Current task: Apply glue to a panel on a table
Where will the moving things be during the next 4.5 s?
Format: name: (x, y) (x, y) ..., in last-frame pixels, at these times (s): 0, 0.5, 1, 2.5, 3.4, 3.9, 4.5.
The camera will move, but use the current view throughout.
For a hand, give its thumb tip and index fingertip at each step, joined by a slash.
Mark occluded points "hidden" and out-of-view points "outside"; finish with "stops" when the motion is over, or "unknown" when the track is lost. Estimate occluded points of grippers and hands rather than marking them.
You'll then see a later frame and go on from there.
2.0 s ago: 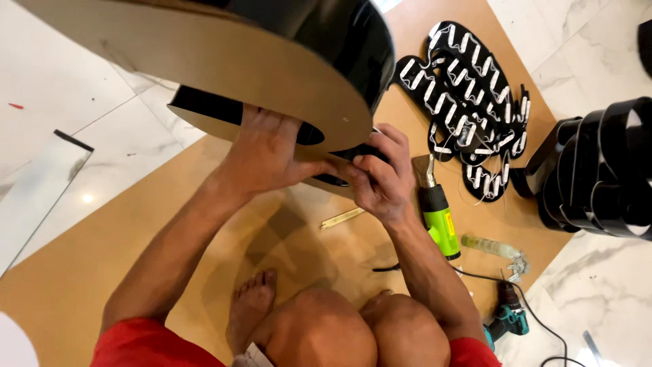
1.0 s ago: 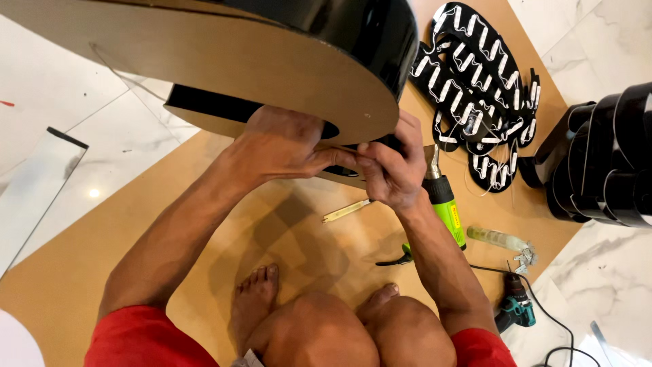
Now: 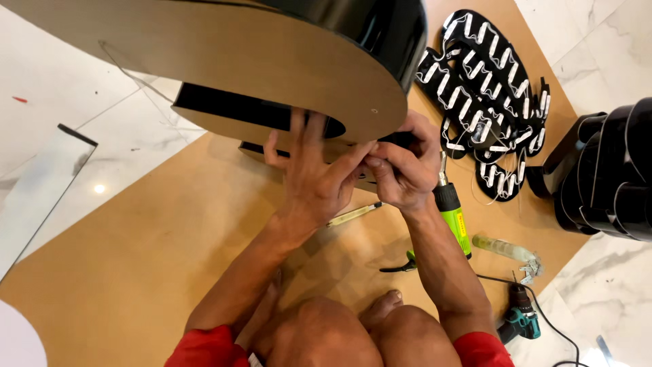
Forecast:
large letter-shaped sign with tan back panel, black sides and attached wire: (265, 71) (282, 76) (280, 77) (278, 68) (288, 90) (261, 94) (266, 83)
small white glue bottle: hidden hidden hidden hidden (431, 165) (419, 174) (460, 193)
left hand: (371, 161)/(370, 140) (369, 157)/(370, 152) (375, 157)/(376, 148) (353, 144)/(380, 136) (345, 161)/(354, 150) (348, 162)/(344, 144) (355, 164)/(359, 167)
right hand: (372, 156)/(371, 151) (374, 158)/(381, 150) (372, 157)/(382, 151) (373, 162)/(400, 146) (502, 171)/(510, 170) (405, 167)/(412, 164) (464, 207)/(458, 184)

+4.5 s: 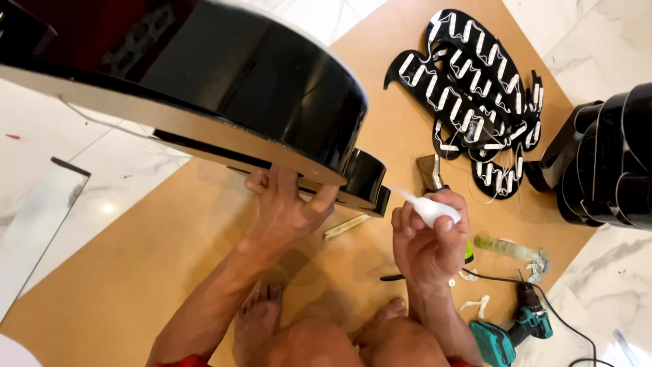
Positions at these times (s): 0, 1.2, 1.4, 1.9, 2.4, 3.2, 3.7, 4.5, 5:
large letter-shaped sign with tan back panel, black sides and attached wire: (229, 112) (251, 111) (251, 112) (245, 113) (236, 106) (235, 116) (231, 120) (221, 119) (223, 124)
small white glue bottle: (433, 211) (425, 180) (426, 187) (434, 147) (400, 173) stops
left hand: (330, 184)/(331, 188) (323, 178)/(342, 179) (324, 177)/(342, 178) (318, 179)/(335, 183) (329, 170)/(330, 178) (334, 187)/(332, 189) (336, 190)/(333, 192) (320, 195)/(327, 194) (324, 196)/(330, 193)
right hand: (444, 220)/(438, 196) (431, 197)/(428, 184) (430, 204)/(432, 190) (422, 159)/(444, 149) (398, 192)/(425, 172) (334, 188)/(343, 183) (331, 196)/(342, 187) (325, 199)/(336, 194) (326, 200)/(337, 193)

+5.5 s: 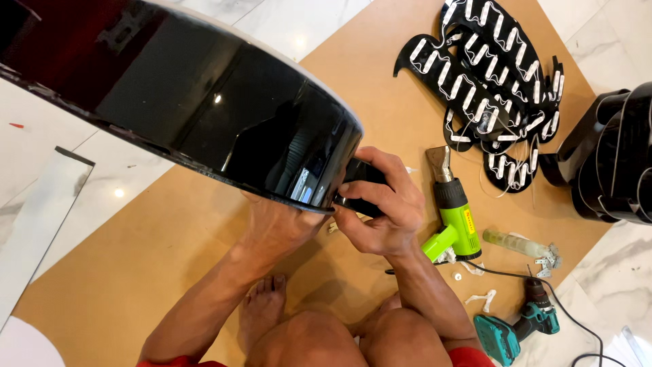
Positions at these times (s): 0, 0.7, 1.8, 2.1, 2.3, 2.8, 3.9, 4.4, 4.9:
large letter-shaped sign with tan back panel, black sides and attached wire: (219, 117) (220, 111) (223, 113) (223, 113) (219, 112) (218, 104) (223, 107) (221, 106) (233, 102)
left hand: (333, 176)/(340, 179) (324, 192)/(331, 189) (327, 186)/(341, 186) (325, 187)/(335, 185) (325, 190)/(334, 187) (330, 188)/(330, 188) (327, 181)/(328, 186) (329, 199)/(303, 235) (327, 186)/(263, 159)
right hand: (331, 195)/(342, 190) (331, 196)/(344, 189) (333, 192)/(345, 191) (332, 194)/(345, 190) (333, 194)/(344, 189) (331, 196)/(340, 189) (330, 202)/(364, 185) (329, 195)/(337, 186) (329, 194)/(343, 186)

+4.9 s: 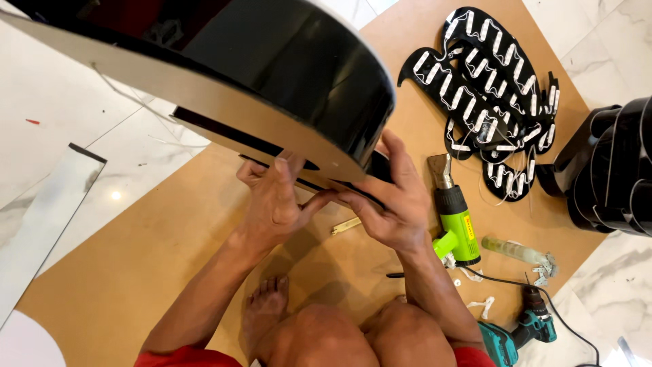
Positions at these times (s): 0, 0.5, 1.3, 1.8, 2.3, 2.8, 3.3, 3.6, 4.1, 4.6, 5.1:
large letter-shaped sign with tan back panel, black sides and attached wire: (255, 102) (263, 103) (327, 142) (305, 155) (293, 158) (284, 157) (283, 157) (287, 153) (286, 158) (295, 180) (293, 177)
slim yellow utility knife: (346, 225) (346, 225) (346, 225) (346, 225) (346, 225) (346, 225) (351, 211) (365, 224) (396, 237) stops
left hand: (337, 184)/(284, 154) (297, 197)/(283, 176) (237, 161)/(254, 183) (217, 185)/(213, 192) (206, 171)/(179, 173) (196, 163)/(167, 156) (200, 179)/(171, 168) (222, 200)/(185, 191) (250, 195)/(181, 189) (243, 195)/(190, 152) (248, 168)/(211, 133)
right hand: (340, 191)/(354, 184) (335, 192)/(354, 165) (387, 170)/(400, 159) (368, 181)/(376, 174) (342, 198)/(351, 190) (319, 203)/(329, 191) (355, 221)/(342, 204) (376, 226)/(369, 224) (344, 167)/(375, 137) (340, 224)/(380, 201) (337, 224)/(369, 199)

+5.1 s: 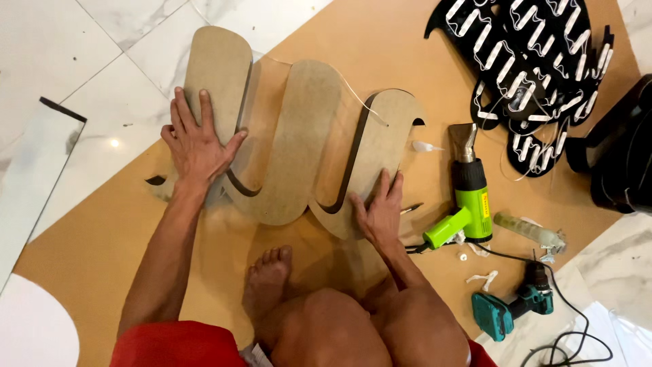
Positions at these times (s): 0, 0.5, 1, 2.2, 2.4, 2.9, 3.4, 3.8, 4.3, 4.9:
large letter-shaped sign with tan back panel, black sides and attached wire: (297, 145) (298, 146) (302, 142) (280, 113) (279, 111) (279, 117) (278, 112) (265, 109) (267, 121) (265, 120)
left hand: (247, 133)/(202, 90) (248, 121)/(212, 84) (262, 116)/(231, 74) (347, 209)/(332, 168) (341, 208)/(333, 168) (345, 216)/(333, 167) (357, 186)/(331, 153) (352, 193)/(308, 154) (333, 218)/(305, 175) (308, 228)/(296, 177)
right hand: (344, 198)/(381, 171) (354, 188)/(389, 165) (348, 206)/(380, 183) (365, 189)/(374, 176) (364, 191)/(374, 178) (364, 184)/(378, 170) (362, 182)/(374, 168) (352, 194)/(350, 185) (382, 142)/(387, 130) (375, 169)/(379, 158)

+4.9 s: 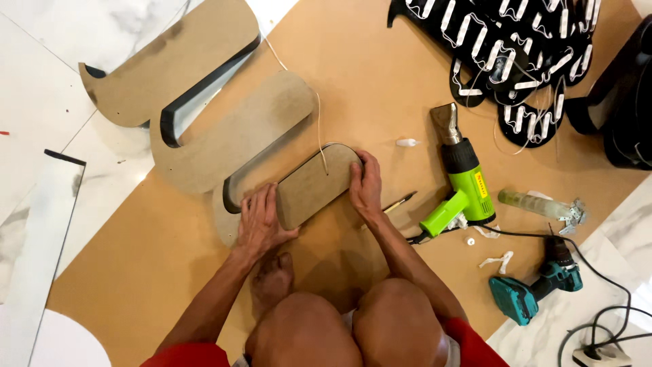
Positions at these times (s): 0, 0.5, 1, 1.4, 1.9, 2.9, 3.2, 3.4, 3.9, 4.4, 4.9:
large letter-shaped sign with tan back panel, black sides and attached wire: (236, 133) (236, 129) (241, 129) (237, 132) (256, 127) (256, 129) (253, 129) (254, 128) (255, 129) (252, 129) (252, 123)
left hand: (297, 230)/(276, 183) (258, 163)/(229, 103) (253, 165)/(234, 101) (247, 169)/(226, 107) (269, 164)/(260, 99) (311, 139)/(296, 86) (318, 136)/(303, 83) (334, 129)/(329, 85) (333, 128)/(330, 88) (335, 124)/(337, 82) (344, 124)/(334, 84)
right hand: (354, 163)/(357, 151) (349, 160)/(353, 143) (350, 169)/(355, 151) (305, 141)/(321, 104) (362, 99)/(366, 70) (335, 110)/(339, 97) (335, 106)/(338, 94) (338, 104)/(338, 95) stops

